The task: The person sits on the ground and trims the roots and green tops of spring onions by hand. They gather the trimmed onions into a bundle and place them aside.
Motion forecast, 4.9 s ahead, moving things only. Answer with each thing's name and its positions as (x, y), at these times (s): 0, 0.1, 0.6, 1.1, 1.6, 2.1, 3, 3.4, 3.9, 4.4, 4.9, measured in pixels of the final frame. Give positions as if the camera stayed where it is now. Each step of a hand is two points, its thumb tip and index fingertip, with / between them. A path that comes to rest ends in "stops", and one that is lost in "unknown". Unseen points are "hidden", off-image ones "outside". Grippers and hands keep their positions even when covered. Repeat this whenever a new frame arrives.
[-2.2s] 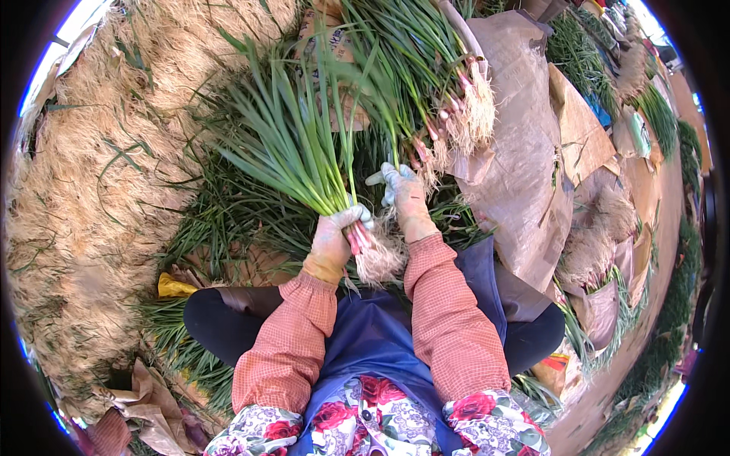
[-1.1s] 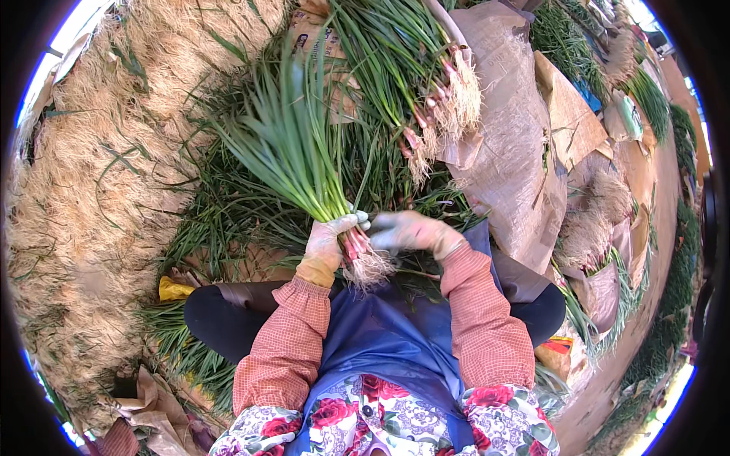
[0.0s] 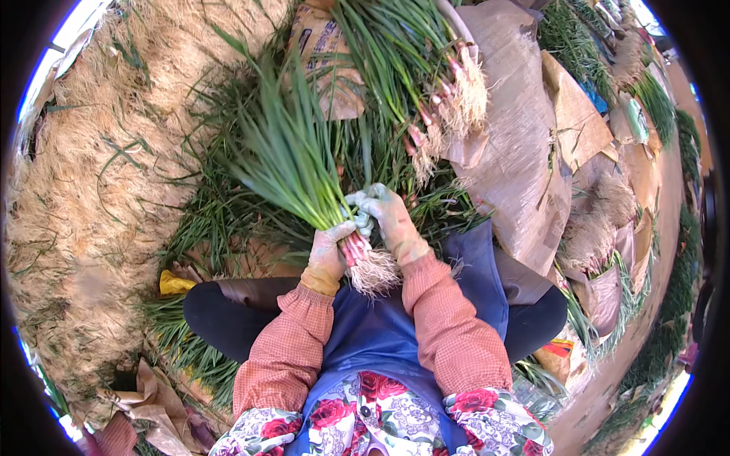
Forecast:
bundle of spring onions: (310, 188) (296, 186) (295, 176) (308, 176) (312, 183) (320, 186) (318, 193) (311, 195) (309, 203) (317, 197) (280, 201)
spring onion stalks: hidden hidden (377, 108) (421, 126) (375, 146) (360, 150) hidden hidden hidden hidden hidden
left hand: (350, 224)/(353, 209) (338, 215)/(341, 206) (328, 207)/(333, 191) (350, 205)/(358, 193) (354, 212)/(356, 207) (363, 227)/(362, 223) (348, 230)/(357, 218) (344, 225)/(351, 216) (340, 241)/(350, 220) (345, 235)/(359, 226) (305, 232)/(305, 186)
right hand: (359, 196)/(361, 202) (392, 183)/(387, 183) (396, 161)/(387, 157) (413, 179)/(391, 181) (365, 197)/(369, 197) (360, 206)/(360, 210) (376, 236)/(383, 233) (348, 196)/(359, 170) (384, 160)/(370, 163) (349, 191)/(349, 177) (388, 196)/(380, 191)

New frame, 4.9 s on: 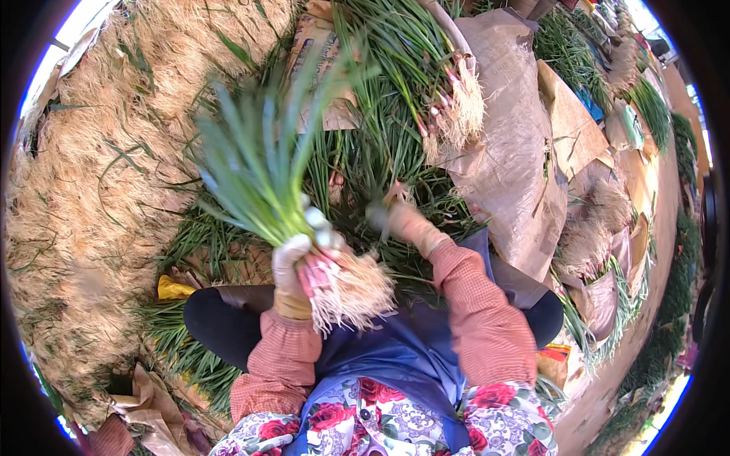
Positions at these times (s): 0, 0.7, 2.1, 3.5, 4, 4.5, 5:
bundle of spring onions: (279, 211) (284, 195) (306, 219) (320, 182) (312, 181) (299, 189) (300, 194)
single spring onion: (382, 154) (400, 130) hidden hidden hidden hidden hidden
left hand: (304, 241)/(303, 196) (309, 228)/(308, 195) (325, 251)/(337, 235) (338, 210)/(349, 189) (334, 211)/(345, 202) (314, 219)/(329, 208) (310, 222)/(329, 193)
right hand: (383, 206)/(375, 201) (408, 186)/(406, 189) (385, 175)/(367, 182) (362, 172)/(358, 165) (388, 171)/(366, 166) (340, 193)/(326, 185) (384, 262)/(385, 253)

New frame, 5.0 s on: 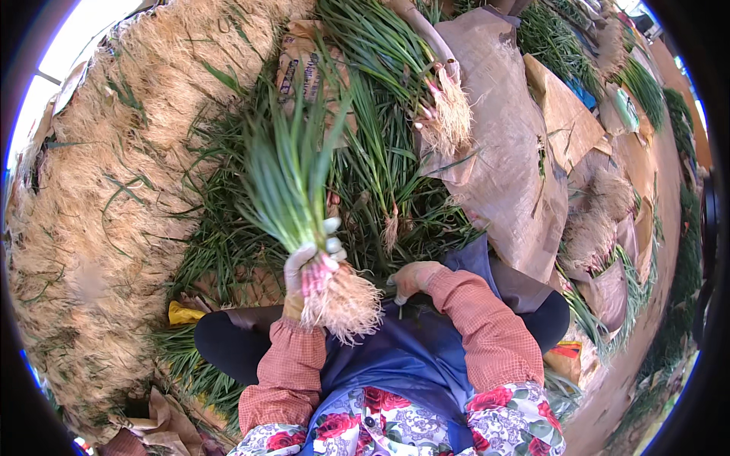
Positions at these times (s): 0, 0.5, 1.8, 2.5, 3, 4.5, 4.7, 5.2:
bundle of spring onions: (300, 217) (315, 206) (313, 212) (310, 217) (312, 221) (346, 140) (349, 147) (353, 159)
left hand: (310, 244)/(329, 213) (343, 235)/(356, 226) (330, 235)/(344, 217) (320, 242)/(336, 232) (324, 248)/(344, 239) (371, 163)/(391, 161) (379, 176)/(390, 169) (382, 190)/(393, 185)
right hand: (389, 275)/(390, 265) (361, 218)/(363, 215) (386, 193)/(396, 186) (386, 187)/(375, 199) (377, 198)/(363, 199) (405, 197)/(400, 182) (397, 149)/(417, 127) (390, 145)/(388, 146)

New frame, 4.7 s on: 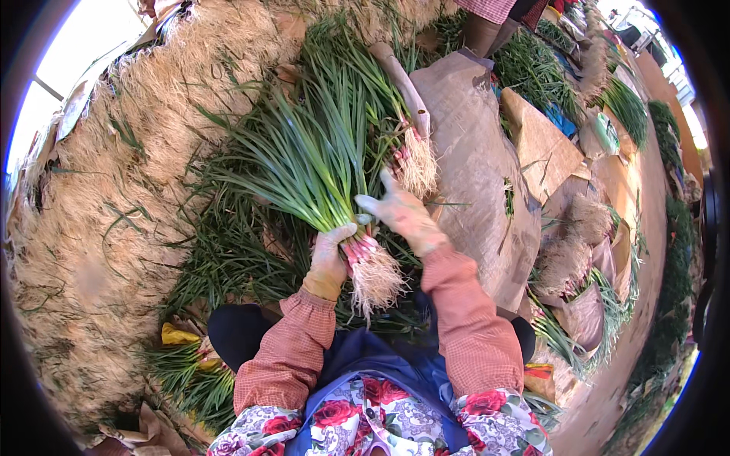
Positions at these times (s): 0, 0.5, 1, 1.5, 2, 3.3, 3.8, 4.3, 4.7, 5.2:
bundle of spring onions: (326, 201) (330, 211) (323, 223) (314, 226) (289, 196) (313, 211) (329, 212) (326, 218) (317, 221) (325, 194)
spring onion stalks: hidden hidden hidden hidden (367, 138) (369, 165) (375, 181) hidden hidden hidden
left hand: (351, 227)/(361, 219) (354, 239)/(365, 233) (338, 248)/(351, 242) (325, 248)/(343, 244) (299, 224)/(320, 195) (328, 233)/(349, 224) (347, 238)/(364, 236) (349, 245)/(360, 242) (343, 249)/(354, 244) (330, 238)/(346, 239)
right hand: (369, 200)/(389, 177) (363, 196)/(362, 196) (402, 177)/(391, 169) (363, 218)/(351, 218) (387, 195)/(395, 187) (375, 216)/(368, 212) (396, 187)/(395, 183) (364, 230)/(365, 211) (398, 202)/(394, 197) (360, 205)/(350, 206)

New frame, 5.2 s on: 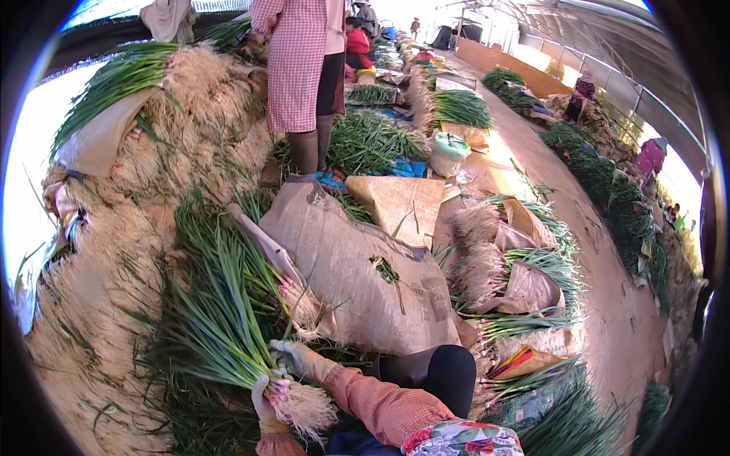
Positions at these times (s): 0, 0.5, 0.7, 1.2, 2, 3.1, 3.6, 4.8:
bundle of spring onions: (240, 348) (247, 356) (250, 370) (253, 371) (243, 373) (235, 355) (254, 359) (212, 354)
left hand: (261, 378)/(273, 373) (262, 385)/(279, 372) (265, 386)/(277, 374) (267, 382)/(281, 383) (252, 388)/(268, 375) (246, 372)/(261, 354) (265, 371)/(280, 365) (229, 372)/(239, 349)
right hand: (272, 344)/(266, 348) (267, 351)/(271, 355) (278, 351)/(280, 354) (273, 342)/(263, 338) (270, 370)/(263, 362) (294, 328)/(302, 329) (268, 346)/(278, 341) (286, 284)/(290, 279)

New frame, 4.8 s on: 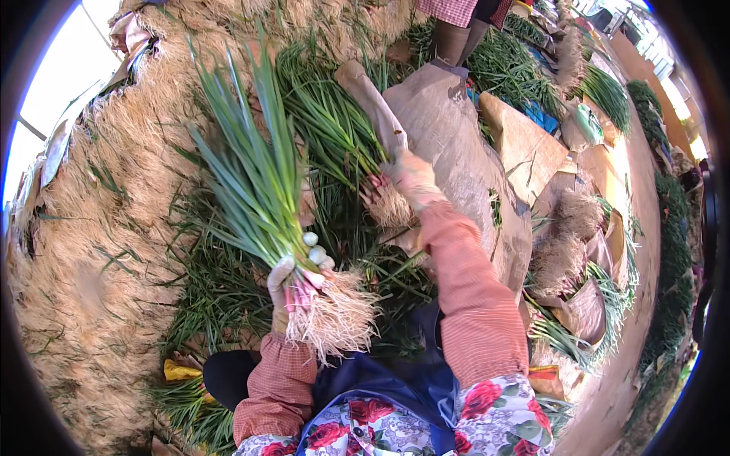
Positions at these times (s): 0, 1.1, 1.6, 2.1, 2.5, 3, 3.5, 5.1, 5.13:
bundle of spring onions: (274, 228) (314, 243) (316, 249) (324, 252) (322, 252) (332, 252) (322, 260) (275, 230) (270, 232)
small handful of spring onions: (342, 142) (342, 142) (342, 142) (342, 142) (342, 142) (342, 142) (342, 142) (363, 140) (357, 141)
left hand: (287, 259)/(312, 231) (319, 264)/(351, 254) (317, 270)/(353, 260) (322, 274)/(350, 263) (320, 275)/(348, 268) (343, 283)/(365, 275) (325, 284)/(347, 278) (263, 264)/(313, 243) (260, 262)/(312, 242)
right hand: (394, 170)/(399, 167) (353, 223)/(347, 229) (356, 229)/(351, 227) (371, 241)/(360, 240) (384, 238)/(375, 238) (357, 227)/(370, 219) (419, 202)/(411, 214) (380, 176)/(385, 177) (381, 175)/(381, 178)

